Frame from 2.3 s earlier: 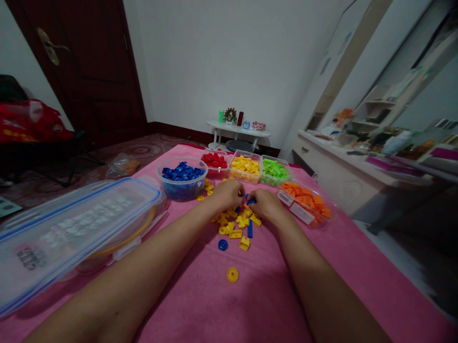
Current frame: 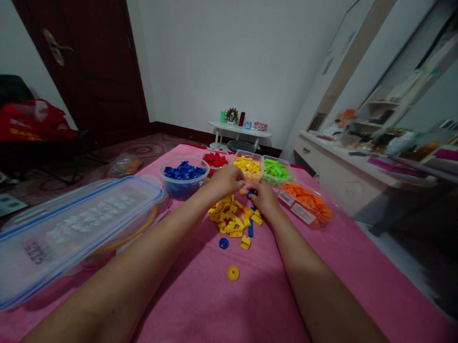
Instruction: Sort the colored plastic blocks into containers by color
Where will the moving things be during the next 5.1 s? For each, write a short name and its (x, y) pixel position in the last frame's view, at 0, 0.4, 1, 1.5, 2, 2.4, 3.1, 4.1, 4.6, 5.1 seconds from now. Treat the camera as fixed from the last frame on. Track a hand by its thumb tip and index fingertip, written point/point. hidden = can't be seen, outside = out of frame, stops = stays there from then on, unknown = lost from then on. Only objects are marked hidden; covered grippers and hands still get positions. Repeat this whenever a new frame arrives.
long flat blue block: (250, 229) (250, 229) (250, 229) (250, 229) (250, 229) (250, 229) (250, 229) (250, 229) (251, 233) (250, 212)
handful of small blue blocks: hidden hidden (236, 186) (236, 191) (239, 190) (240, 191) (233, 172) hidden hidden hidden
left hand: (243, 182)/(244, 183) (250, 181)/(246, 182) (247, 180)/(249, 183) (247, 182)/(247, 186) (244, 174)/(249, 184) (245, 175)/(251, 183) (242, 161)/(245, 165) (244, 187)/(245, 190) (261, 235)/(256, 229) (263, 232)/(263, 223)
right hand: (251, 194)/(246, 188) (249, 191)/(244, 186) (256, 208)/(250, 205) (252, 187)/(251, 185) (247, 185)/(243, 184) (245, 183)/(240, 182) (245, 170)/(244, 169) (262, 192)/(260, 189) (274, 207)/(268, 201) (270, 201)/(266, 196)

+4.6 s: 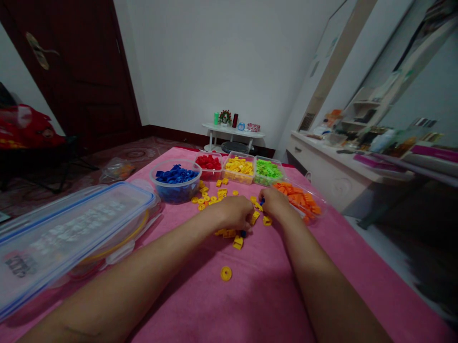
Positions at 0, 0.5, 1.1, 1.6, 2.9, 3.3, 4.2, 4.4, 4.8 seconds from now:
long flat blue block: (243, 233) (242, 213) (241, 190) (242, 192) hidden hidden hidden hidden hidden
small blue block: (262, 201) (260, 198) (250, 173) hidden hidden hidden hidden hidden hidden
left hand: (252, 235)/(247, 229) (255, 231)/(254, 223) (238, 177)/(244, 185) (240, 175)/(248, 184) (192, 153)/(196, 151) (194, 155)/(198, 153) (214, 159)/(218, 158) (221, 161)/(224, 162) (227, 173)/(230, 176)
right hand: (266, 206)/(260, 201) (262, 201)/(257, 196) (251, 176)/(248, 168) (243, 181)/(239, 175) (207, 188)/(201, 171) (201, 190)/(196, 185) (208, 208)/(204, 206) (223, 194)/(221, 189) (280, 177)/(280, 172)

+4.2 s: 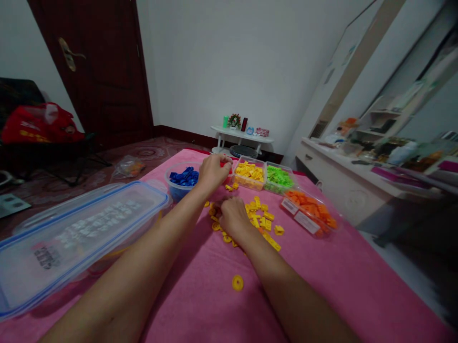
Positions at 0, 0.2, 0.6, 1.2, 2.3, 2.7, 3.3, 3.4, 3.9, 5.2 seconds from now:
left hand: (229, 164)/(232, 164) (235, 167)/(238, 168) (241, 179)/(243, 182) (240, 182)/(238, 185) (241, 183)/(239, 186) (241, 183)/(240, 186) (242, 183)/(240, 187) (241, 184)/(240, 187) (241, 186)/(238, 190) (244, 200)/(243, 203)
right hand: (220, 213)/(215, 210) (235, 200)/(233, 195) (294, 186)/(294, 181) (239, 214)/(231, 214) (252, 215)/(248, 215) (265, 230)/(265, 226) (271, 226)/(266, 222) (278, 214)/(275, 212) (282, 185)/(282, 182) (263, 211)/(261, 204)

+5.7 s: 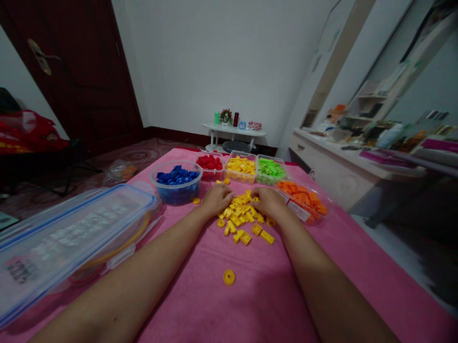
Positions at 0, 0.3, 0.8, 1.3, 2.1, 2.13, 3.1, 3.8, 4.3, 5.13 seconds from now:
yellow round disc block: (229, 277) (229, 277) (229, 277) (229, 277) (229, 277) (229, 277) (229, 277) (209, 223) (227, 219) (227, 219)
handful of yellow blocks: hidden hidden (245, 191) (241, 189) (219, 182) (219, 182) hidden (233, 163) hidden hidden
left hand: (233, 194)/(231, 201) (233, 194)/(232, 200) (232, 193)/(230, 199) (231, 192)/(231, 195) (214, 187)/(219, 182) (214, 188)/(219, 182) (220, 184)/(223, 180) (231, 151)/(242, 164) (232, 163)/(237, 169) (234, 187)/(238, 193)
right hand: (253, 203)/(252, 197) (253, 196)/(251, 190) (242, 185)/(242, 188) (239, 181)/(241, 186) (220, 185)/(220, 181) (219, 184)/(221, 181) (219, 234)/(214, 218) (210, 214)/(210, 204) (215, 203)/(213, 203) (241, 191)/(237, 190)

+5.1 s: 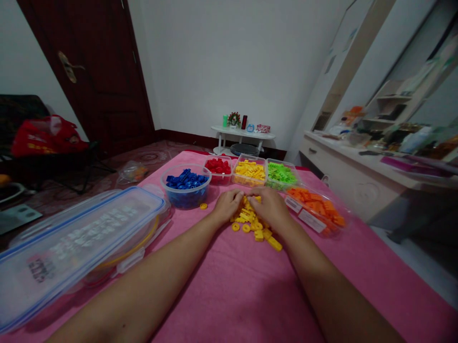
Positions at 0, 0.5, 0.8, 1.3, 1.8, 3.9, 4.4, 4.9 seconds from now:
handful of yellow blocks: hidden hidden (242, 203) (242, 203) (244, 200) (254, 167) hidden hidden
left hand: (244, 193)/(247, 199) (237, 195)/(244, 192) (221, 207)/(224, 205) (211, 215)/(219, 206) (250, 193)/(248, 197) (264, 152)/(261, 156) (245, 204)/(250, 201) (247, 223)/(258, 220)
right hand: (250, 198)/(246, 196) (251, 199)/(251, 200) (251, 199)/(251, 200) (251, 199)/(252, 201) (252, 199)/(252, 202) (264, 190)/(259, 190) (255, 206)/(254, 202) (262, 193)/(258, 193)

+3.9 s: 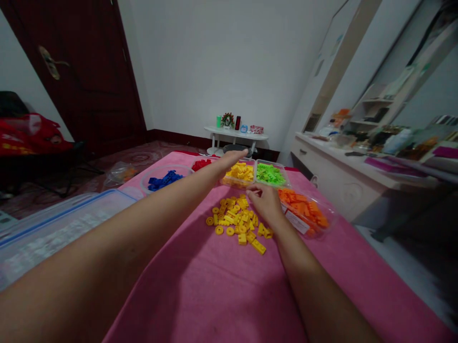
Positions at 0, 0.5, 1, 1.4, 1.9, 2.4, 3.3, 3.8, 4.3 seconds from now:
handful of yellow blocks: hidden (239, 203) (242, 201) (241, 200) (229, 205) (238, 203) (227, 199) (229, 196) hidden
left hand: (249, 153)/(247, 157) (231, 206)/(237, 203) (232, 226)/(242, 223) (233, 204)/(233, 209) (226, 205)/(226, 207) (236, 211)/(232, 211) (232, 184)/(240, 188) (233, 185)/(236, 185) unknown
right hand: (249, 192)/(245, 191) (242, 208)/(241, 204) (247, 195)/(245, 194) (247, 196)/(243, 196) (235, 222)/(233, 218) (246, 204)/(247, 204) (233, 197)/(229, 191) (254, 176)/(252, 177) (255, 181)/(252, 183)

